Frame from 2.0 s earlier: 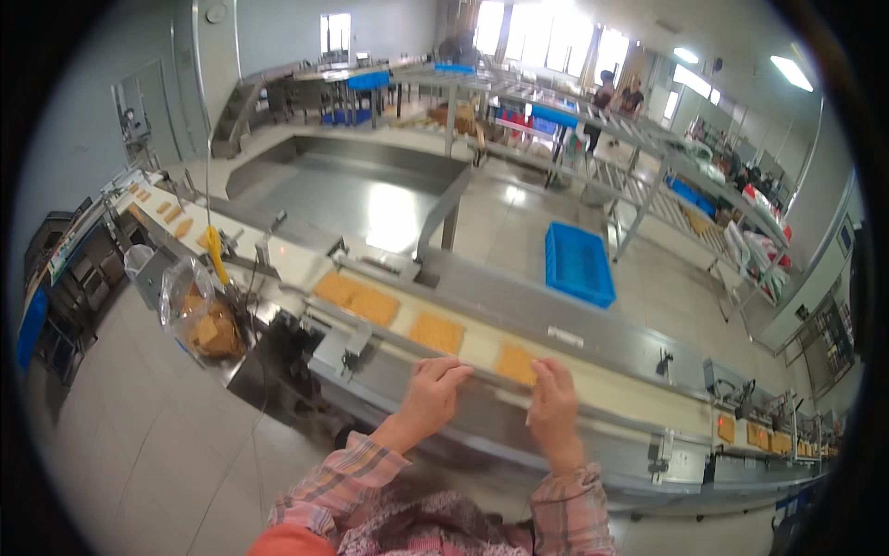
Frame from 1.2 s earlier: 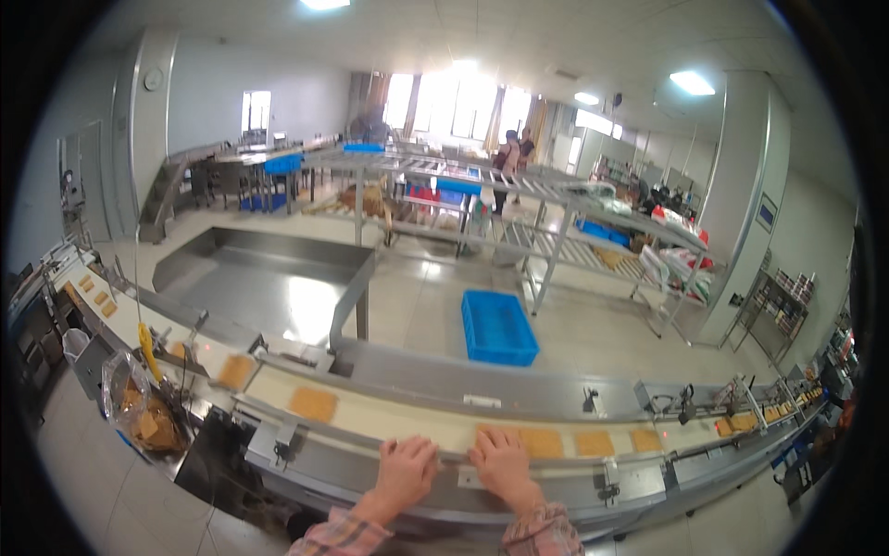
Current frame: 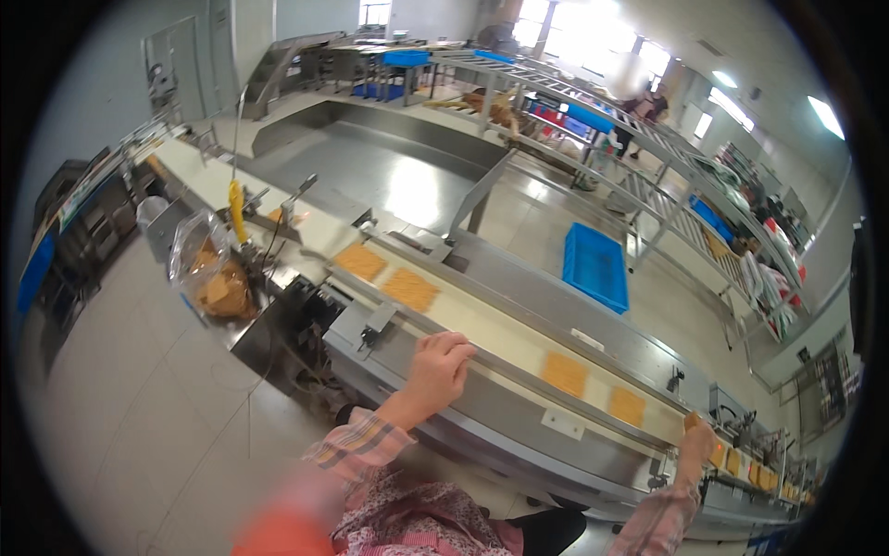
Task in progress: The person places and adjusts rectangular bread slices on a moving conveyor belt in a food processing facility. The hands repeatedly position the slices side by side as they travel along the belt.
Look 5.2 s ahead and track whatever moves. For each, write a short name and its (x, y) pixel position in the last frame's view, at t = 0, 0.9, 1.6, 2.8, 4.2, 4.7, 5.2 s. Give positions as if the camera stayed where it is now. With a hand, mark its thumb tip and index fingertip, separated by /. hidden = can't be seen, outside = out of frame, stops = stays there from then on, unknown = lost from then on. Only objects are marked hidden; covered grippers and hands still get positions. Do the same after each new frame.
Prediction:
rectangular golden bread slice: (693, 423) (630, 407) hidden hidden hidden hidden hidden
left hand: (467, 363)/(477, 353) (467, 364)/(478, 357) (495, 374)/(503, 366) (468, 338)/(473, 324) (459, 322)/(457, 306) (484, 343)/(486, 326) (503, 361)/(505, 350)
right hand: (693, 424)/(694, 424) (633, 412)/(634, 400) (593, 385)/(608, 384) (586, 400)/(601, 378) (581, 398)/(592, 380) (557, 381)/(580, 370) (571, 386)/(589, 373)

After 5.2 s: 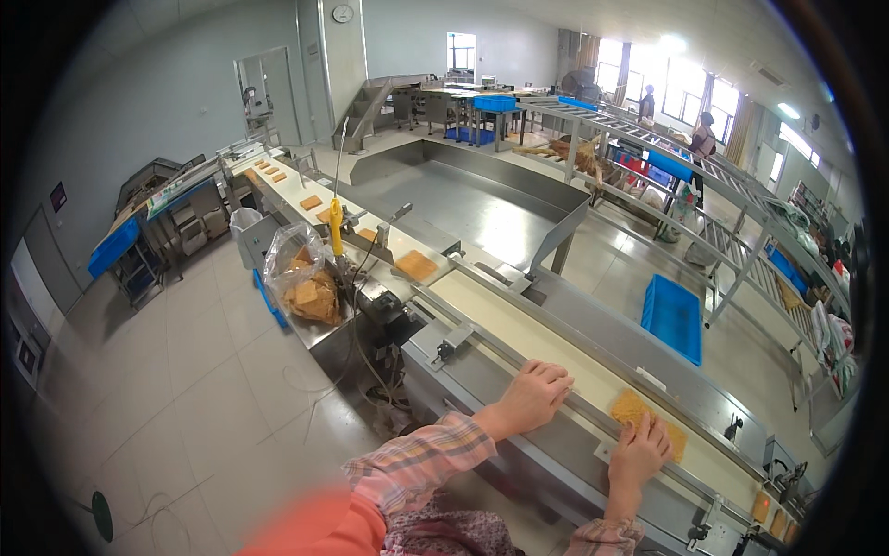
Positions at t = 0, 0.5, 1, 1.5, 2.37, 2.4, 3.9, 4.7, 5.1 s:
left hand: (565, 393)/(569, 383) (561, 390)/(560, 383) (561, 387)/(560, 382) (558, 385)/(558, 382) (549, 384)/(554, 382) (550, 384)/(554, 382) (554, 385)/(551, 385) (536, 376)/(533, 376) (553, 390)/(555, 385)
right hand: (628, 426)/(648, 415) (635, 439)/(642, 436) (630, 434)/(639, 424) (615, 420)/(641, 407) (599, 425)/(617, 407) (598, 425)/(616, 408) (593, 424)/(615, 406) (598, 419)/(611, 409) (616, 430)/(624, 415)

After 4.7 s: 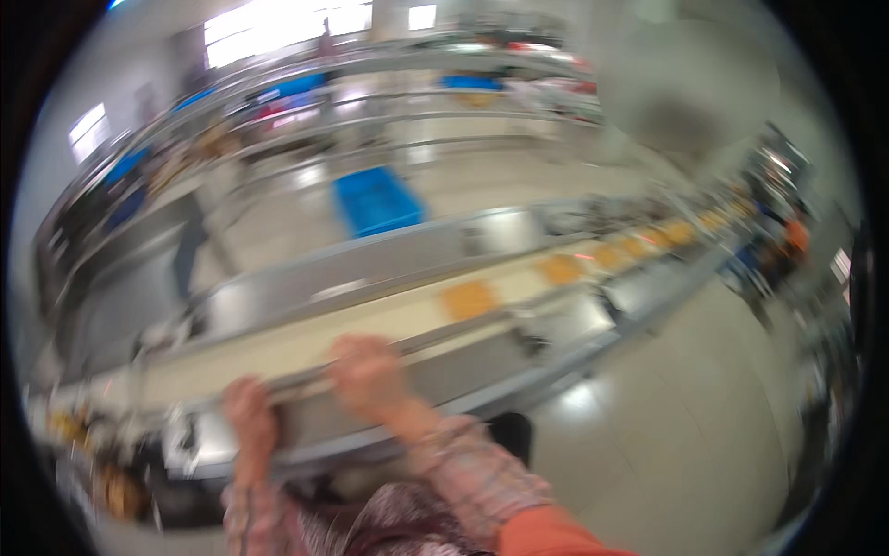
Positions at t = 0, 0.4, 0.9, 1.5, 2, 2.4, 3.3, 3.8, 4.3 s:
left hand: (256, 389)/(256, 390) (274, 387)/(268, 384) (281, 382)/(276, 380) (274, 384)/(270, 382) (277, 381)/(273, 380) (275, 384)/(271, 382) (277, 385)/(272, 378) (283, 379)/(276, 376) (283, 379)/(278, 376)
right hand: (329, 370)/(331, 351) (353, 361)/(345, 345) (359, 357)/(351, 342) (345, 365)/(337, 344) (348, 357)/(352, 331) (351, 357)/(348, 337) (353, 353)/(363, 324) (362, 348)/(364, 326) (361, 349)/(361, 326)

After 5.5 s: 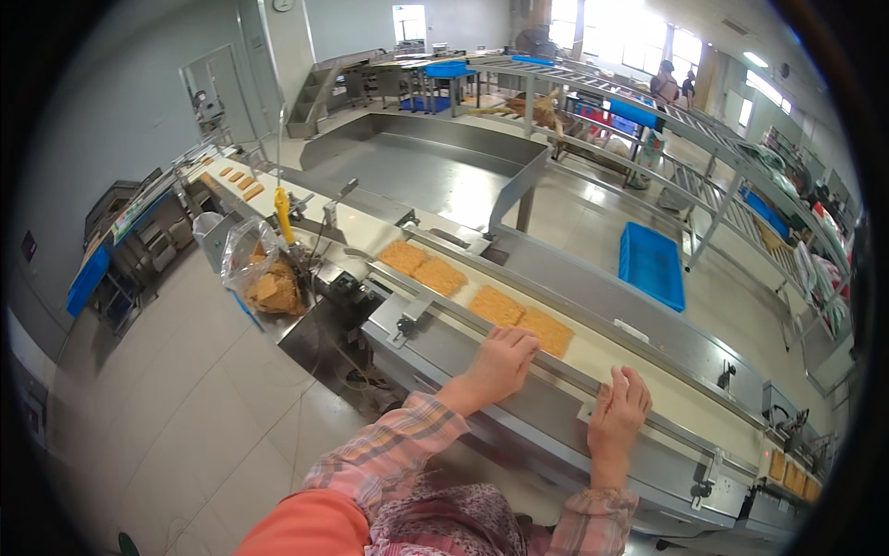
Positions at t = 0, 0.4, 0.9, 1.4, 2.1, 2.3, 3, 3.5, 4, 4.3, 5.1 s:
rectangular golden bread slice: hidden hidden hidden hidden hidden hidden (458, 281) (502, 302) (553, 328) (599, 352) (729, 430)
left hand: (532, 354)/(536, 347) (513, 327)/(507, 305) (538, 354)/(543, 332) (536, 351)/(540, 342) (534, 352)/(534, 346) (534, 352)/(534, 346) (521, 329)/(515, 315) (555, 338)/(553, 322) (524, 328)/(542, 330) (572, 371)/(587, 368) (513, 353)/(526, 347)
right hand: (606, 387)/(616, 370) (593, 387)/(606, 369) (585, 383)/(601, 361) (600, 384)/(617, 367) (599, 381)/(622, 365) (596, 381)/(617, 363) (602, 383)/(618, 366) (609, 390)/(620, 371) stops

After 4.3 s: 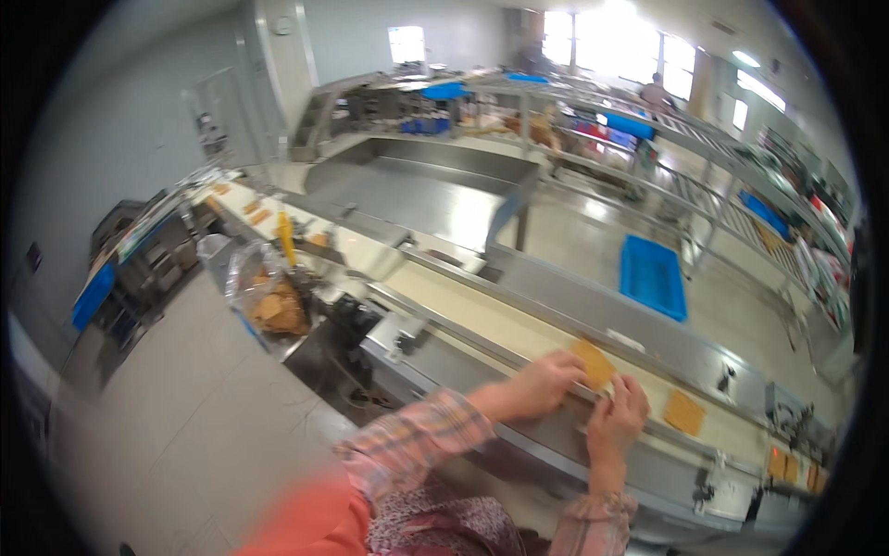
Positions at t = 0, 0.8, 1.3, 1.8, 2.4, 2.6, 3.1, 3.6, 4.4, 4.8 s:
rectangular golden bread slice: (590, 363) (728, 432) hidden hidden hidden hidden hidden hidden hidden hidden
left hand: (566, 382)/(581, 380) (507, 368)/(519, 361) (487, 329)/(489, 314) (562, 386)/(570, 374) (513, 365)/(519, 361) (513, 368)/(520, 362) (513, 372)/(521, 365) (512, 371)/(521, 366) (549, 383)/(556, 364) (544, 382)/(550, 370)
right hand: (607, 400)/(614, 378) (608, 402)/(610, 384) (600, 400)/(603, 382) (602, 402)/(607, 392) (602, 407)/(602, 403) (599, 405)/(600, 396) (600, 405)/(601, 397) (601, 409)/(601, 402) (596, 393)/(619, 377) (601, 392)/(620, 377)

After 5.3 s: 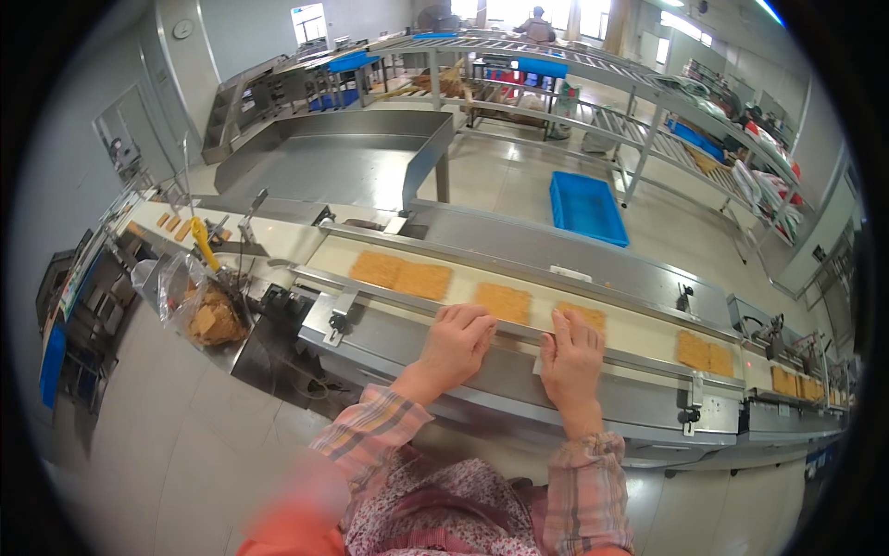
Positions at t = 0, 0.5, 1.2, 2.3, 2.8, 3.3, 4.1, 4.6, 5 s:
rectangular golden bread slice: hidden hidden (398, 268) (471, 262) (557, 318) (710, 358) hidden hidden hidden
left hand: (489, 331)/(491, 322) (487, 329)/(488, 321) (443, 291)/(443, 282) (441, 316)/(444, 304) (447, 322)/(452, 311) (428, 320)/(436, 310) (412, 314)/(422, 308) (435, 327)/(446, 319) (440, 324)/(450, 320)
right hand: (544, 338)/(557, 314) (535, 336)/(549, 310) (540, 326)/(544, 309) (493, 253)/(489, 242) (558, 319)/(556, 300) (486, 317)/(499, 301) (530, 333)/(544, 317) (554, 345)/(556, 328) (536, 341)/(538, 322)

